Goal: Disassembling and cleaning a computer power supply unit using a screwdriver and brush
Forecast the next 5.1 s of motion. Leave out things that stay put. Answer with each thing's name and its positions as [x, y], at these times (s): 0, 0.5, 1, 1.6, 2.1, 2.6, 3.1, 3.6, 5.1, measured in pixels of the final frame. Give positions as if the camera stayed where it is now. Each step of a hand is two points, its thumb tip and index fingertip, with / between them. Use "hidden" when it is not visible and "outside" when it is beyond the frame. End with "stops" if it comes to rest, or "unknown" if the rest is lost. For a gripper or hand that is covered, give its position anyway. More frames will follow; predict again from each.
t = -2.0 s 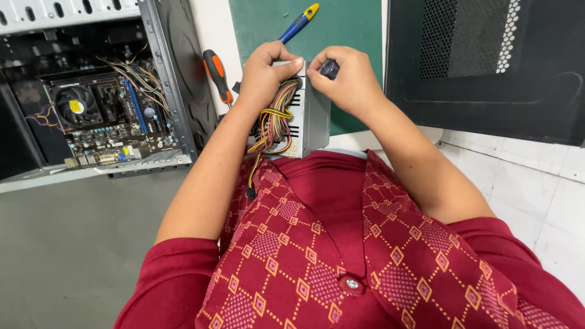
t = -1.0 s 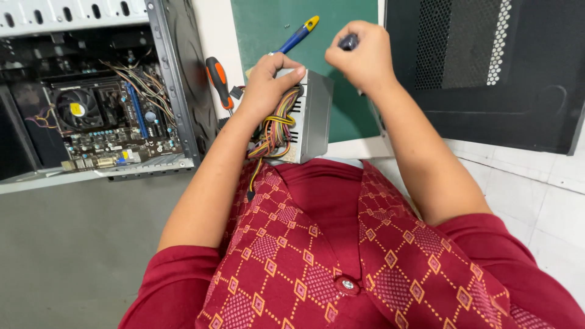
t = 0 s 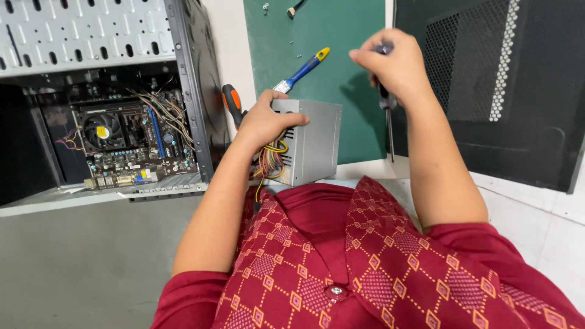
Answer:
power supply unit with colored cables: [300, 144] [322, 125] [321, 128] [325, 130] stops
gray metal power supply cover: [318, 142] [333, 120] [332, 124] stops
screwdriver with clear black handle: [385, 87] [380, 126] [417, 105] [393, 99] [363, 74] [363, 74] [363, 74] [363, 74] [369, 111]
left hand: [307, 121]/[286, 103] [319, 103]/[308, 86] [306, 102]/[288, 87] [328, 146]/[302, 119] [331, 149]/[298, 130] [332, 144]/[299, 134] [326, 144]/[313, 136] [321, 144]/[312, 135] [327, 132]/[317, 126]
right hand: [351, 54]/[365, 59] [361, 129]/[370, 124] [400, 110]/[406, 100] [391, 120]/[400, 112] [365, 139]/[367, 128] [358, 149]/[375, 123] [354, 147]/[371, 132] [355, 143]/[366, 128] [364, 124]/[372, 111]

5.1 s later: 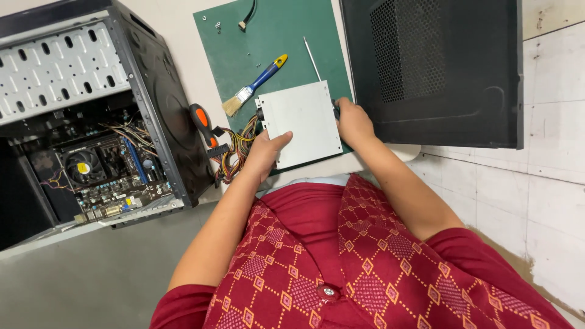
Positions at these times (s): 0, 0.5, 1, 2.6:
screwdriver with clear black handle: [333, 104] [397, 81] [401, 95] [372, 58]
right hand: [332, 117]/[338, 104] [417, 93]/[435, 85] [441, 84]/[454, 84] [405, 59]/[396, 42]

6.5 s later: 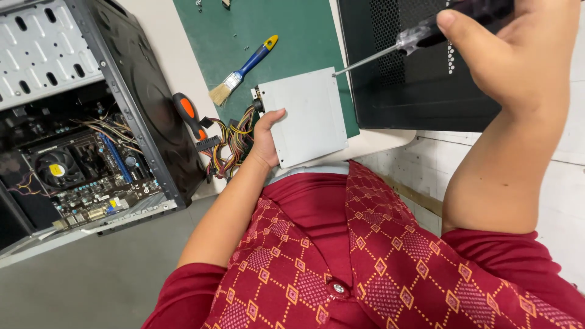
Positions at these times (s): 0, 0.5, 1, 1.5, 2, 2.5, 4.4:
gray metal power supply cover: [304, 117] [312, 120] [338, 121] [348, 95] [388, 119] [387, 131] [338, 10]
screwdriver with clear black handle: hidden [436, 49] [443, 54] [501, 46] [402, 36] [382, 33] outside
small silver screw: hidden [339, 37] [340, 18] outside [309, 7] [272, 0] hidden
left hand: [284, 112]/[298, 107] [298, 114]/[304, 112] [332, 113]/[329, 118] [364, 122]/[360, 118] [407, 155]/[385, 111] [268, 57]/[265, 29] outside/[254, 0]

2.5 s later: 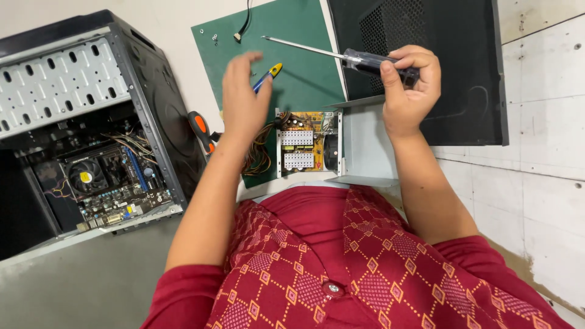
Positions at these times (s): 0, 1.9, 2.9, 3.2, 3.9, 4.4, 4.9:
power supply unit with colored cables: [308, 142] [308, 142] [308, 142] [308, 142] [315, 132] [315, 139] [325, 146]
gray metal power supply cover: [367, 144] [328, 43] [298, 39] [293, 47] stops
screwdriver with clear black handle: [355, 60] [531, 102] [367, 102] [351, 116] stops
left hand: [267, 82]/[264, 59] [275, 16]/[258, 37] [267, 24]/[261, 13] [264, 66]/[256, 59] [338, 144]/[330, 143] [355, 133]/[334, 138] [325, 139]/[322, 132]
right hand: [387, 62]/[397, 69] outside [369, 120]/[370, 124] [353, 140]/[351, 132] [352, 153]/[346, 140] [342, 170]/[351, 160] [348, 137]/[352, 123]

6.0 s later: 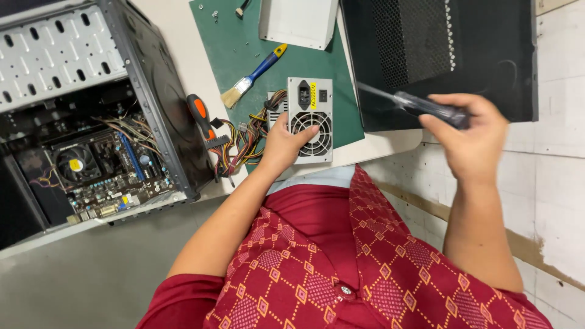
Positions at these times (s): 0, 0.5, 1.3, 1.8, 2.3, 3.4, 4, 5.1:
screwdriver with clear black handle: [411, 103] [444, 124] [441, 121] [437, 115] [415, 101] [421, 95] [427, 90] [345, 112]
right hand: [421, 117]/[439, 99] [499, 117]/[511, 115] [496, 110]/[509, 110] [483, 106]/[505, 107] [464, 106]/[459, 100] [450, 98]/[500, 55] [452, 78]/[500, 36] [333, 117]/[336, 112]

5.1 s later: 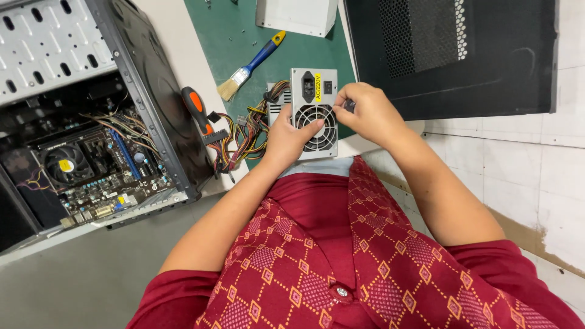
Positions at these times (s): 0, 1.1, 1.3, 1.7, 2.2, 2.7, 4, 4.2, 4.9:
screwdriver with clear black handle: [349, 105] [456, 129] [412, 136] [411, 136] [399, 148] [370, 175] [373, 158] [380, 146] [385, 143]
left hand: [323, 121]/[308, 111] [306, 130]/[305, 121] [306, 130]/[305, 117] [306, 130]/[307, 116] [305, 130]/[305, 117] [307, 129]/[306, 115] [307, 134]/[286, 146] [305, 140]/[295, 146] [302, 138]/[286, 158]
right hand: [336, 110]/[340, 104] [548, 92]/[523, 103] [473, 104]/[477, 113] [467, 103]/[470, 115] [436, 134]/[468, 127] [404, 197]/[410, 202] [391, 175]/[424, 142] [392, 174]/[444, 118] [404, 158]/[447, 101]

